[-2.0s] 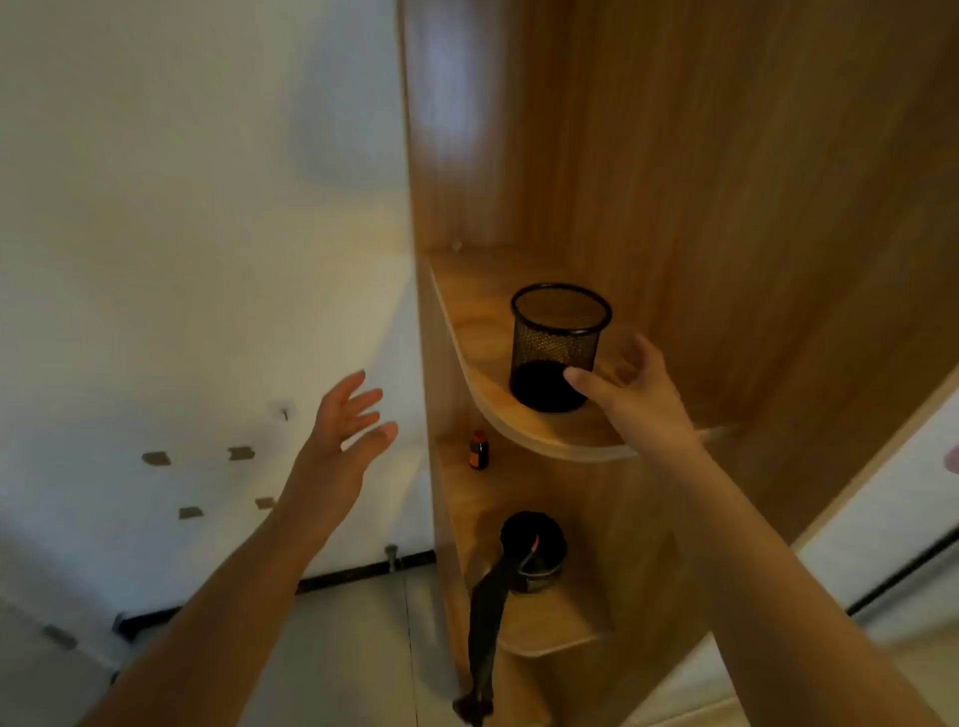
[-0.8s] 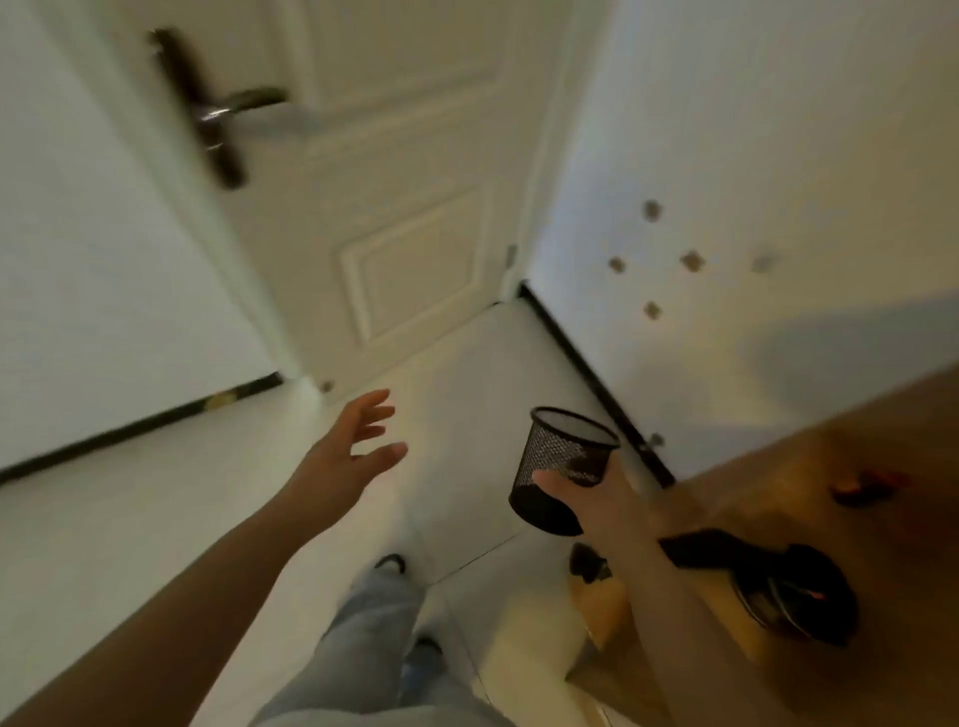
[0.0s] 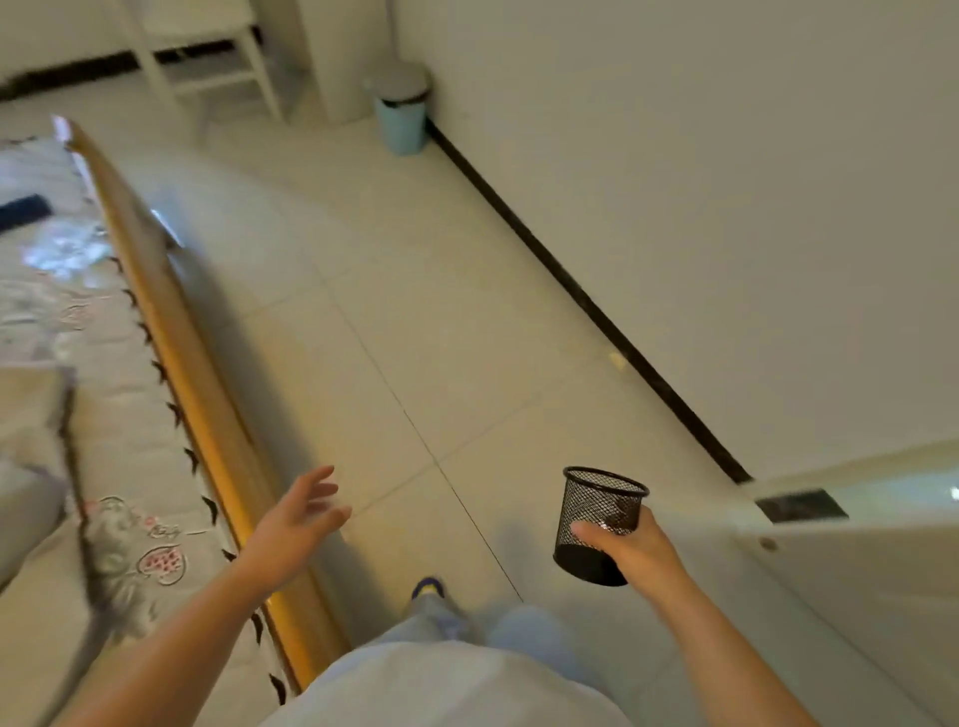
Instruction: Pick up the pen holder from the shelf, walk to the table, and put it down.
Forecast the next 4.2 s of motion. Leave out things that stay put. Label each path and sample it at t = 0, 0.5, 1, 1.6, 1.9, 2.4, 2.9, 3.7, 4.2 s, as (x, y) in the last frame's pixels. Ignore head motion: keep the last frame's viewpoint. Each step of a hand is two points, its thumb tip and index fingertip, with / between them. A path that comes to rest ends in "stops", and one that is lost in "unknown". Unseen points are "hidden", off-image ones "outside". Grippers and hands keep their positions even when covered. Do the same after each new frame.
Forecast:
black mesh pen holder: (598, 525) (454, 285) (358, 102) outside outside outside outside outside outside
left hand: (348, 505)/(338, 465) (268, 291)/(260, 280) (195, 147)/(185, 148) outside outside outside outside outside outside
right hand: (571, 527)/(599, 503) (433, 287)/(448, 276) (340, 99)/(354, 99) outside outside outside outside outside outside

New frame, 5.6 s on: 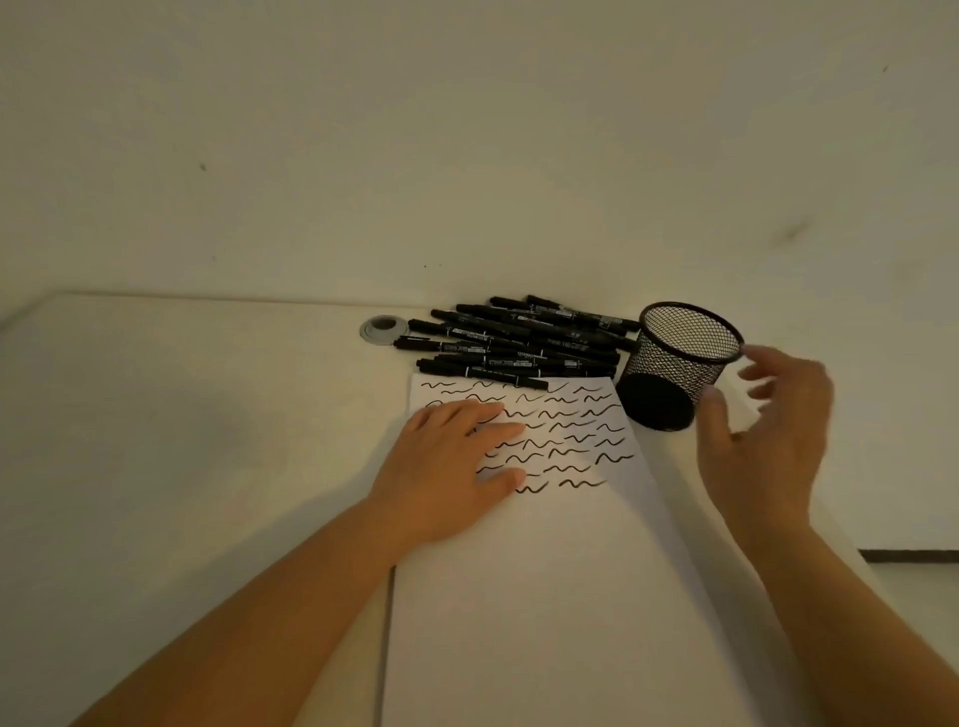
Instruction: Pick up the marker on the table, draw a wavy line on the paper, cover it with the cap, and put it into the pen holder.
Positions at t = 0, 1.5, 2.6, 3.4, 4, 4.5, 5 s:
black marker: hidden (476, 280) (825, 421) (585, 467) (617, 403) (572, 426) (569, 440)
left hand: (520, 467)/(524, 416) (510, 434)/(513, 379) (446, 463)/(428, 527) (456, 438)/(462, 476) (475, 451)/(473, 472) (480, 461)/(485, 477) (492, 466)/(496, 475)
right hand: (711, 387)/(739, 348) (499, 291)/(502, 292) (728, 386)/(755, 415) (538, 460)/(544, 478) (585, 382)/(578, 397) (555, 395)/(533, 425) (544, 412)/(526, 448)

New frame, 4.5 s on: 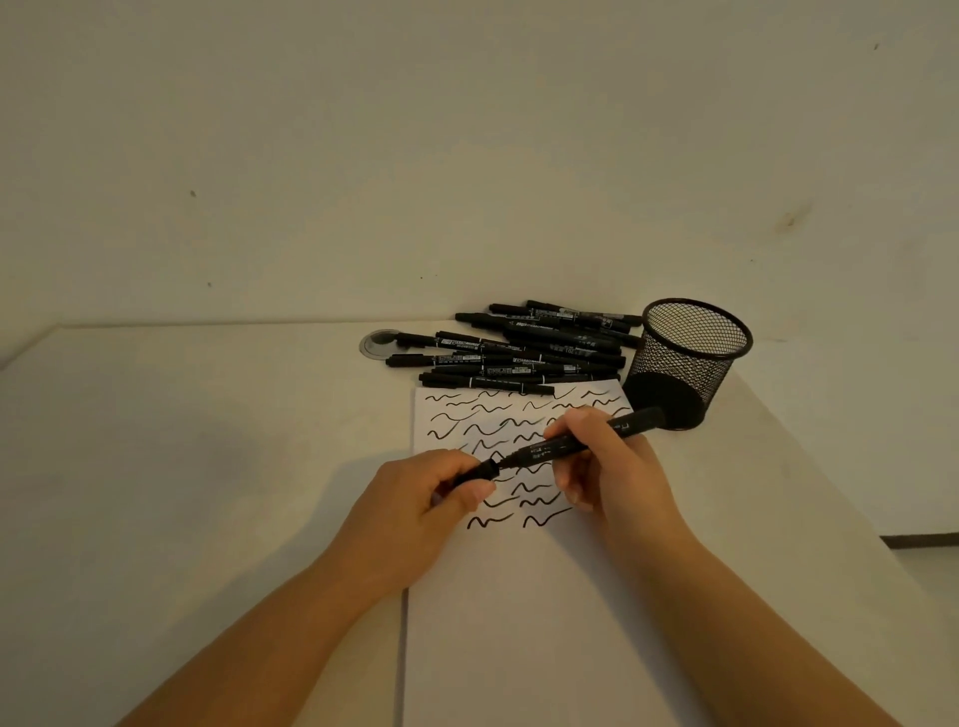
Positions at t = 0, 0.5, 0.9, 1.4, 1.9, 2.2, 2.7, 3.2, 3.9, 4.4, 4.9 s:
black marker: (581, 439) (580, 455) (581, 462) (601, 476) (592, 466) (542, 421) (695, 243) (710, 304) (686, 323) (692, 330) (699, 338)
slim black marker: hidden hidden hidden hidden hidden hidden hidden hidden hidden (532, 295) (591, 425)
left hand: (489, 480)/(495, 496) (501, 486)/(506, 495) (516, 486)/(509, 514) (523, 498)/(509, 554) (522, 481)/(529, 535) (491, 429)/(500, 461) (587, 234)/(574, 262) (492, 300)/(490, 303) (495, 331)/(491, 318) (498, 302)/(490, 296) (554, 450)/(534, 483)
right hand: (562, 408)/(541, 440) (551, 427)/(535, 466) (552, 434)/(530, 476) (561, 454)/(545, 498) (550, 439)/(533, 490) (579, 397)/(557, 466) (674, 247)/(668, 236) (707, 287)/(719, 248) (685, 288)/(683, 265) (680, 283)/(667, 275) (588, 394)/(561, 425)

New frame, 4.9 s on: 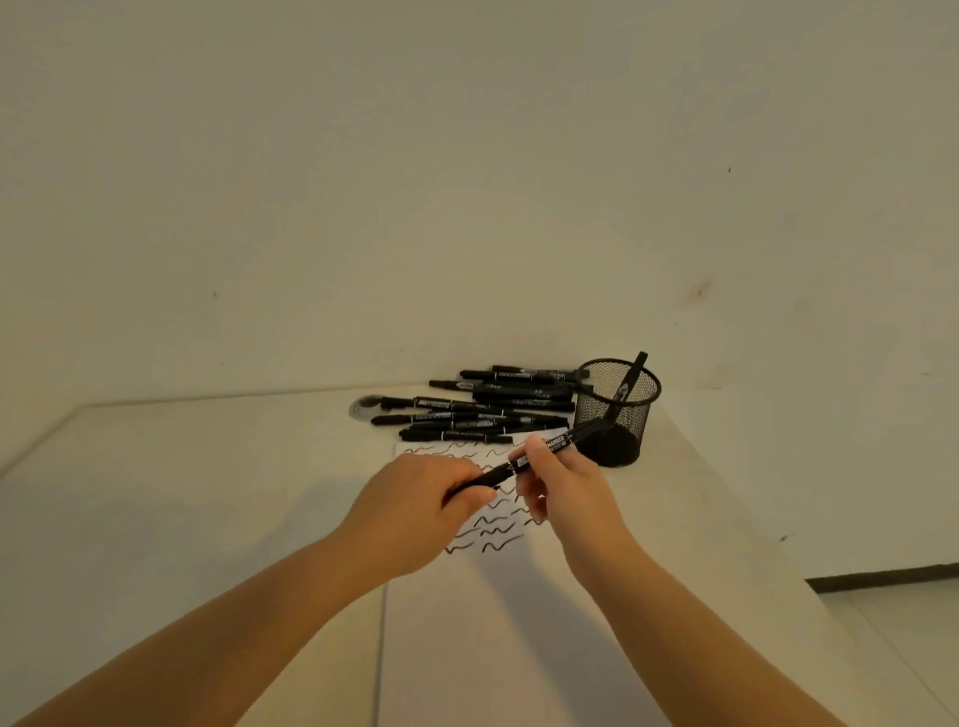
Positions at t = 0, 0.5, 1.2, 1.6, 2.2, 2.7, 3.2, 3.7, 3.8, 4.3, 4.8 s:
slim black marker: (524, 460) (619, 479) (612, 502) (632, 453) (565, 465) (522, 483) (518, 475) (497, 466) (486, 474) (634, 316) (611, 364)
left hand: (496, 481)/(481, 508) (479, 506)/(474, 521) (485, 519)/(477, 544) (487, 518)/(478, 542) (486, 519)/(482, 537) (475, 509)/(478, 519) (475, 494)/(484, 514) (454, 471)/(460, 489) (469, 461)/(474, 475) (453, 349)/(454, 360) (457, 377)/(462, 372)
right hand: (523, 437)/(503, 462) (572, 461)/(577, 478) (559, 490)/(571, 516) (582, 442)/(572, 440) (543, 449)/(534, 469) (494, 481)/(495, 490) (488, 476)/(487, 484) (476, 500)/(471, 473) (478, 492)/(476, 473) (628, 298)/(629, 279) (602, 351)/(602, 314)

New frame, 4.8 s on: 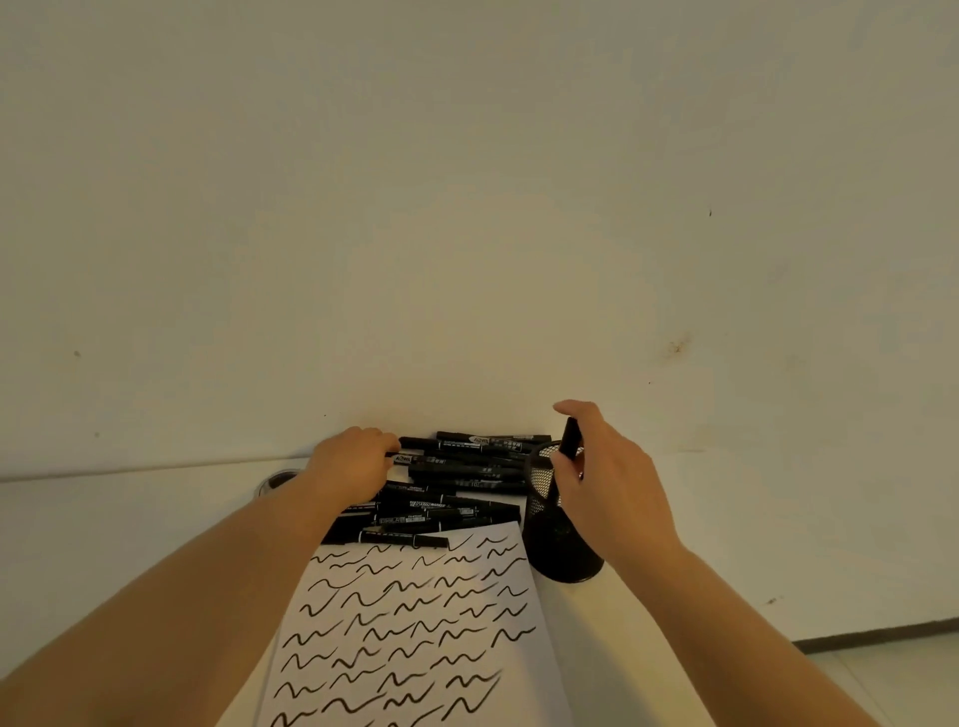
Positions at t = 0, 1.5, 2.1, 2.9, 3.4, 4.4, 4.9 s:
slim black marker: (566, 456) (598, 504) stops
thick black marker: hidden (482, 619) (454, 687) (505, 670) outside (611, 630) (612, 633)
left hand: (391, 450)/(400, 440) (396, 647)/(402, 615) (373, 720)/outside (419, 724)/outside outside (396, 673)/(393, 716) (398, 672)/(398, 722)
right hand: (554, 443)/(554, 395) (445, 574)/(433, 620) (411, 646)/outside (461, 626)/(460, 667) (469, 702)/outside (564, 613)/(560, 635) (564, 614)/(562, 624)

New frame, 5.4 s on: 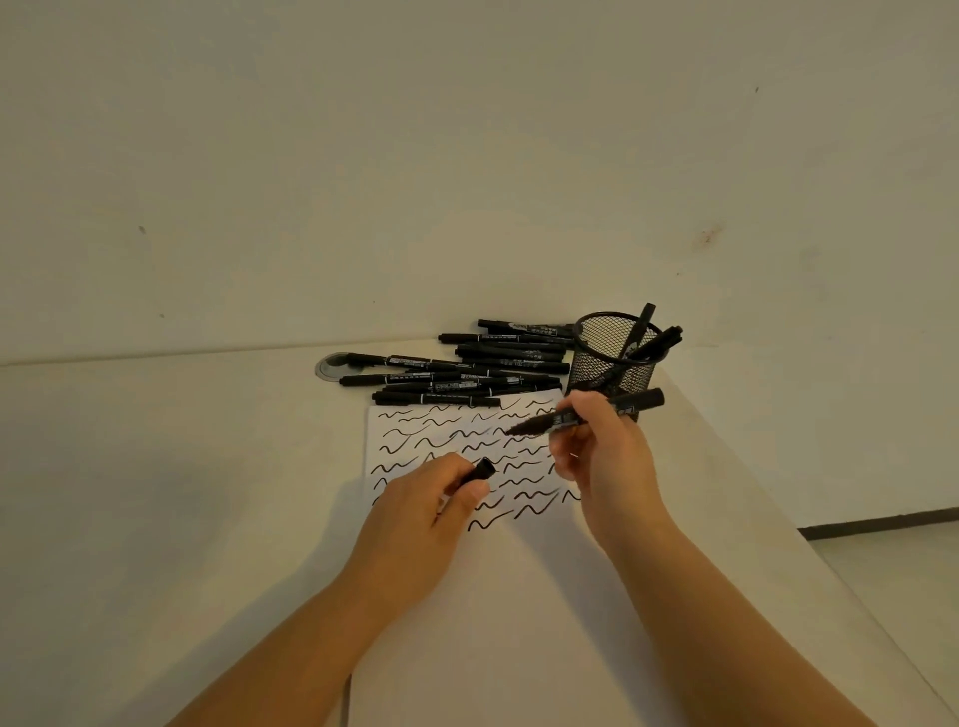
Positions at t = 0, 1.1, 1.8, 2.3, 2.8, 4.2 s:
thick black marker: (586, 415) (583, 471) (583, 467) (539, 361) (641, 288) (651, 312)
left hand: (485, 479)/(486, 497) (521, 490)/(519, 508) (520, 485)/(530, 549) (528, 351)/(510, 379) (478, 282)/(485, 291) (502, 352)/(510, 347)
right hand: (567, 395)/(552, 414) (551, 447)/(553, 482) (537, 452)/(541, 492) (542, 400)/(540, 359) (623, 272)/(627, 263) (535, 334)/(527, 348)

